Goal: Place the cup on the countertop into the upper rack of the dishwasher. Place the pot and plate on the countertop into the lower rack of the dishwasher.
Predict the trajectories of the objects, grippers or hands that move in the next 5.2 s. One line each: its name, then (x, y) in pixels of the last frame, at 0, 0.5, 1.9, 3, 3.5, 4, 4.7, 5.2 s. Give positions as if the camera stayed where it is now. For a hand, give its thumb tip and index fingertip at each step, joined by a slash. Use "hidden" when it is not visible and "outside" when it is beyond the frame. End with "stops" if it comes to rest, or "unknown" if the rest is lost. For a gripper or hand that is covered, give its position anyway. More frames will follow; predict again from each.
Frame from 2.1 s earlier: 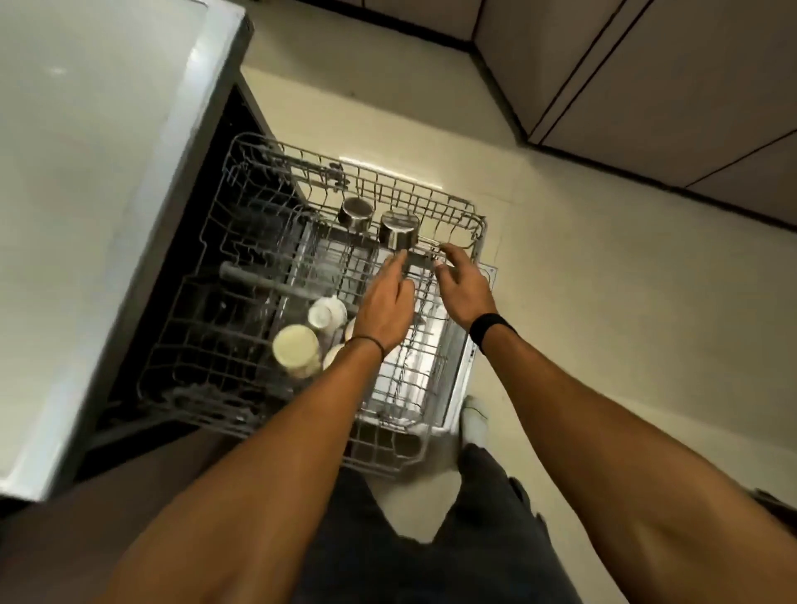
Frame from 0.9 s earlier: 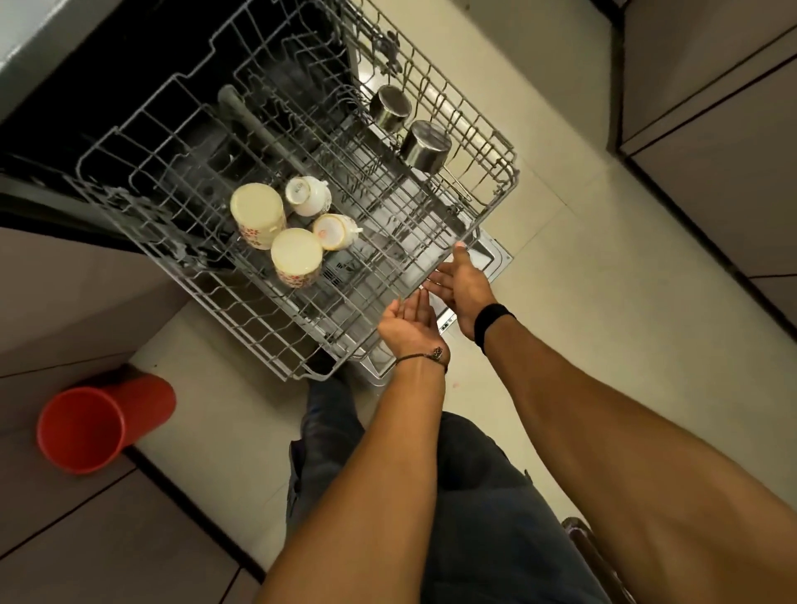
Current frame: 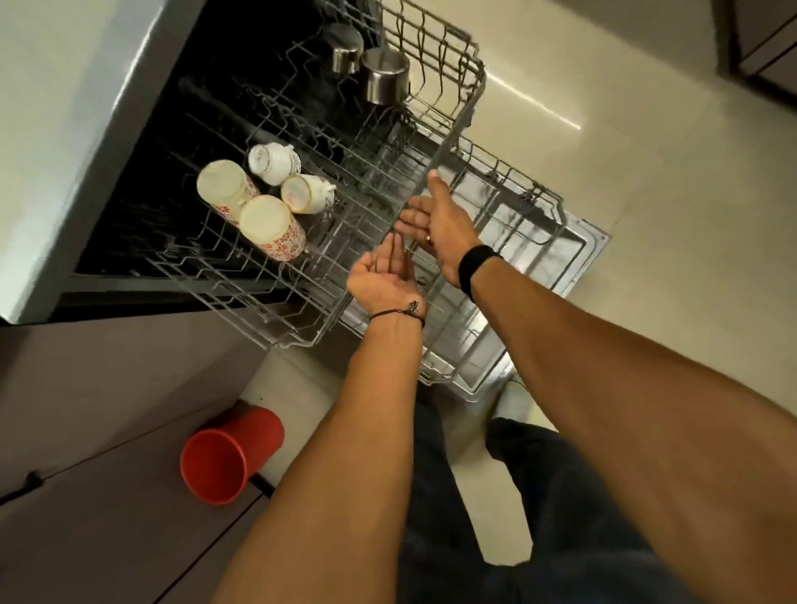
grey wire dishwasher cup rack: (293, 156) (253, 126) (234, 132) (215, 112) stops
left hand: (368, 260)/(389, 239) (309, 223)/(327, 203) (240, 158)/(258, 155) outside outside outside outside outside
right hand: (428, 174)/(412, 200) (359, 146)/(343, 171) (269, 119)/(268, 116) unknown

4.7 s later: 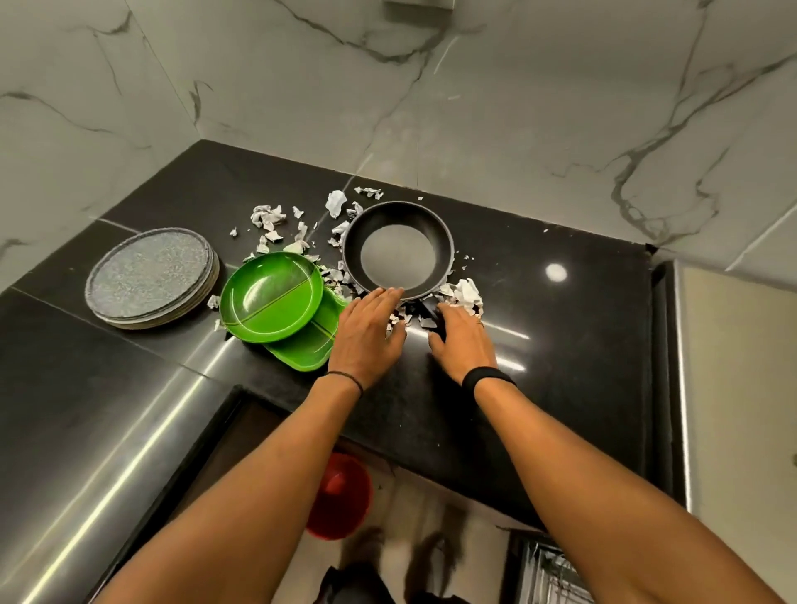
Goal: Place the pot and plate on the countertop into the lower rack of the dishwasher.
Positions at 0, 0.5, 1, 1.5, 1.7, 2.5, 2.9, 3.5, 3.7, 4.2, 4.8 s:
blue frying pan with black handle: (398, 250) (399, 247) (450, 222) (633, 319) (762, 422) outside outside outside outside outside outside
left hand: (400, 327)/(396, 291) (393, 318)/(395, 282) (419, 278)/(440, 240) (569, 356)/(607, 346) (684, 450)/(725, 450) outside outside outside outside outside outside
right hand: (432, 334)/(440, 307) (427, 319)/(435, 305) (486, 310)/(500, 295) (678, 466)/(702, 452) outside outside outside outside outside outside outside

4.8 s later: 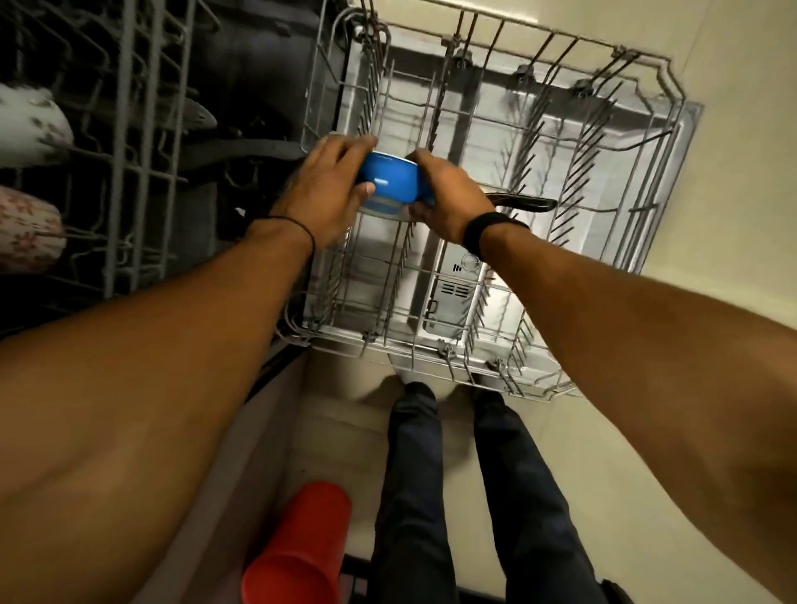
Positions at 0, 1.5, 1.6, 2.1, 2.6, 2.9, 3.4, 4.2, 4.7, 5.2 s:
blue frying pan with black handle: (386, 182) (394, 166) (392, 167) (391, 160) (386, 157) (386, 156) (378, 163) stops
left hand: (365, 186)/(368, 141) (388, 169)/(386, 107) (389, 169)/(387, 104) (379, 164)/(389, 91) (380, 161)/(385, 81) (388, 164)/(397, 80) (486, 163)/outside unknown
right hand: (412, 207)/(409, 171) (414, 196)/(430, 142) (412, 196)/(430, 135) (419, 178)/(428, 123) (414, 187)/(437, 115) (420, 186)/(442, 104) (535, 160)/(586, 2) unknown

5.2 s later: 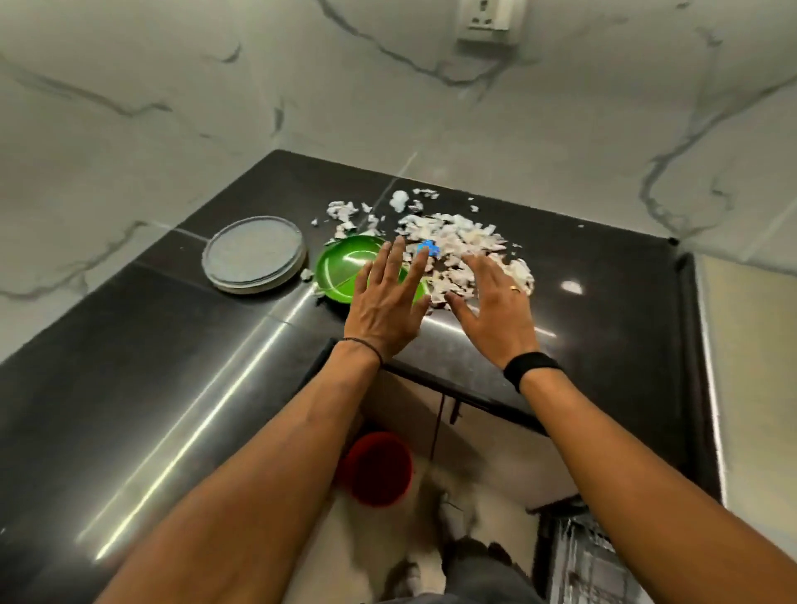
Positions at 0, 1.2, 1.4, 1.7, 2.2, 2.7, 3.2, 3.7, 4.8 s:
round green plate: (351, 268) (351, 268) (359, 264) (367, 255) (419, 253) (528, 357) (742, 586) outside outside
left hand: (425, 298)/(419, 252) (326, 307)/(307, 274) (330, 302)/(312, 268) (342, 295)/(332, 248) (397, 276)/(411, 249) (512, 370)/(527, 358) (699, 594)/(729, 570) outside outside
right hand: (450, 293)/(469, 256) (347, 306)/(339, 283) (347, 297)/(340, 287) (368, 276)/(355, 270) (423, 283)/(413, 271) (527, 403)/(552, 359) outside/(739, 588) outside outside

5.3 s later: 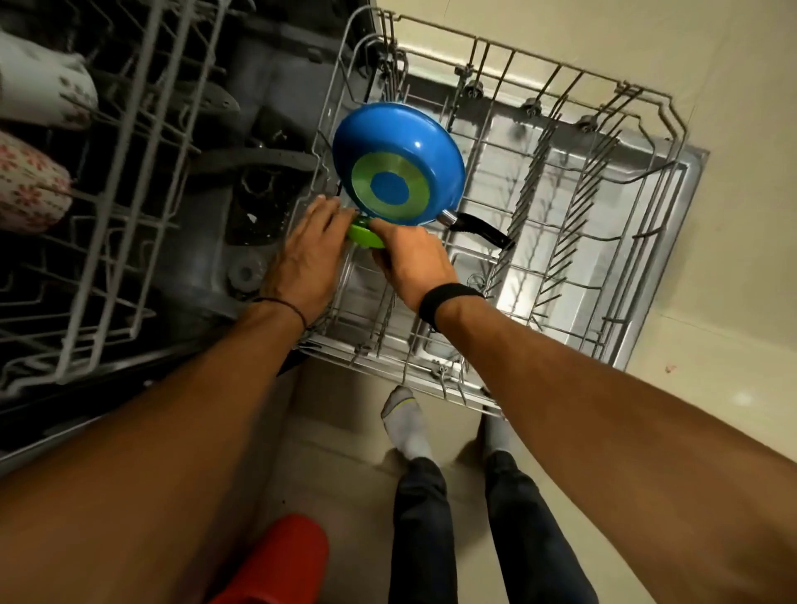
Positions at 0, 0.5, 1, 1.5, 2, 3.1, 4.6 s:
round green plate: (366, 234) (373, 212) (380, 214) stops
left hand: (328, 245)/(343, 211) (343, 213)/(355, 179) (353, 233)/(355, 169) (406, 304)/(399, 136) unknown
right hand: (380, 249)/(368, 237) (380, 226)/(379, 214) (392, 254)/(402, 191) (474, 304)/(491, 168) unknown

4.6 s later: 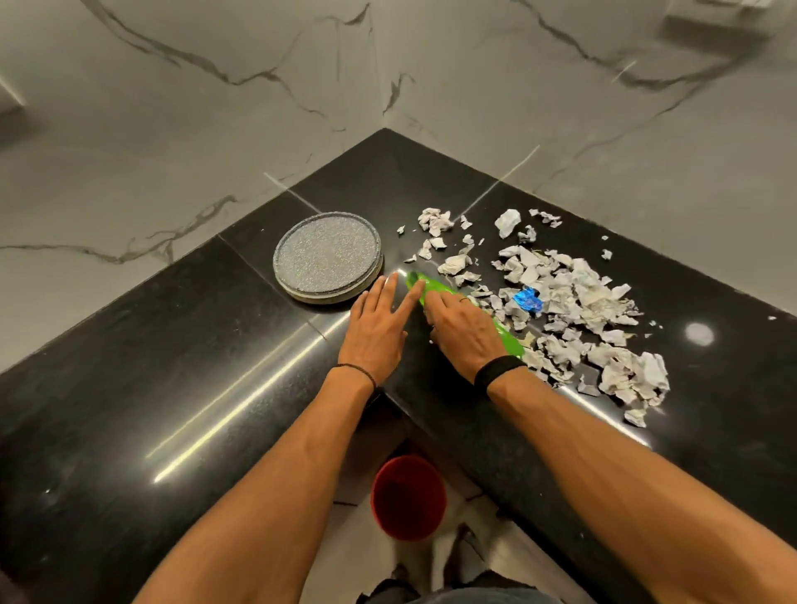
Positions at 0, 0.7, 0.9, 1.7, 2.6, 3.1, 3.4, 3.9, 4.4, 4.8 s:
leaf-shaped green plate: (463, 314) (557, 350) (627, 438) outside outside outside outside outside stops
left hand: (399, 331)/(417, 277) (528, 344)/(554, 335) (590, 415)/(617, 409) outside outside outside outside outside outside outside
right hand: (443, 318)/(434, 314) (540, 391)/(581, 364) (596, 476)/(675, 440) outside outside outside outside outside outside outside

